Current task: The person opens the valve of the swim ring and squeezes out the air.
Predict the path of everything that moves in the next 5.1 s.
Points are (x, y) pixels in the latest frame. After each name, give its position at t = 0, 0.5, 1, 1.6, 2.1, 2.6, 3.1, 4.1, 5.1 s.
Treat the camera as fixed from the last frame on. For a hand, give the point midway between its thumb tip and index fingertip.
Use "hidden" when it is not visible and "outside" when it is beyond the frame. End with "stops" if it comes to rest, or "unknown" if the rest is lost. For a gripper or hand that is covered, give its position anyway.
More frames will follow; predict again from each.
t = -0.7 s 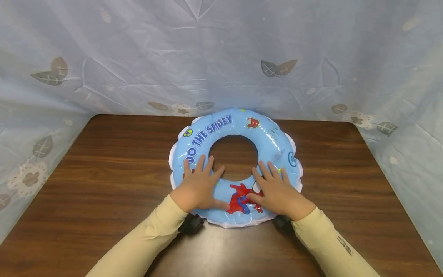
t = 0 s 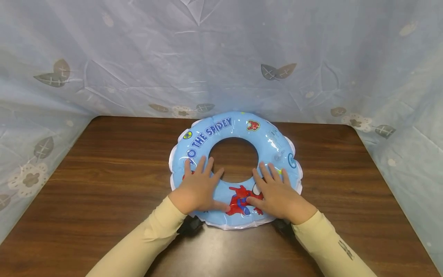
left hand: (225, 187) (221, 183) (222, 183) (228, 188) (231, 201) (231, 202) (235, 206) stops
right hand: (250, 185) (252, 189) (252, 188) (248, 190) (248, 194) (247, 194) (250, 190) stops

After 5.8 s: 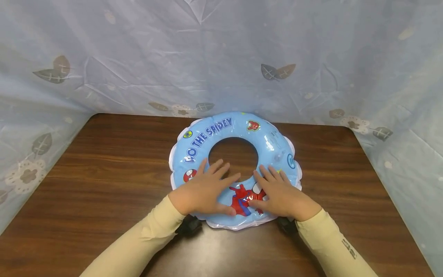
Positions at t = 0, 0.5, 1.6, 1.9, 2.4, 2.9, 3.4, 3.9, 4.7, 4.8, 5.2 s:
left hand: (236, 193) (229, 187) (227, 184) (220, 179) (220, 182) (220, 184) (220, 183) (231, 200) (231, 202) unknown

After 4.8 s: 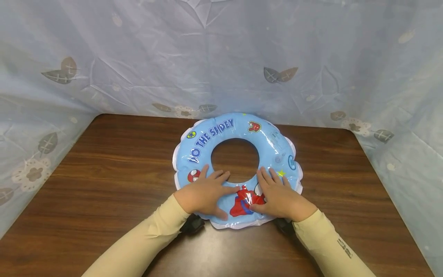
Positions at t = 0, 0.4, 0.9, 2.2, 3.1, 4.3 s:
blue Spider-Man swim ring: (237, 187) (238, 187) (238, 187) (245, 185) stops
right hand: (253, 188) (254, 185) (255, 187) (266, 181) (254, 193) (263, 185)

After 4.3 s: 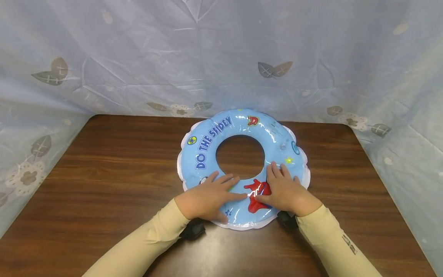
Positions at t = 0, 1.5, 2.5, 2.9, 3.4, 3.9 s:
left hand: (237, 208) (239, 203) (226, 180) unknown

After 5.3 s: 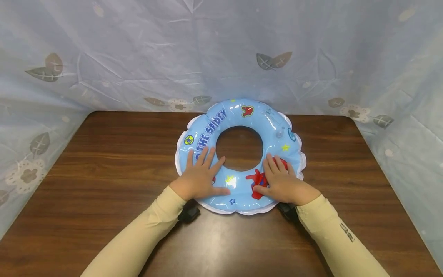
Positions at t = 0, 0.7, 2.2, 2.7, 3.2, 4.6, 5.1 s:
left hand: (226, 173) (226, 175) (236, 188) (236, 185) (224, 167) (223, 171) (224, 174)

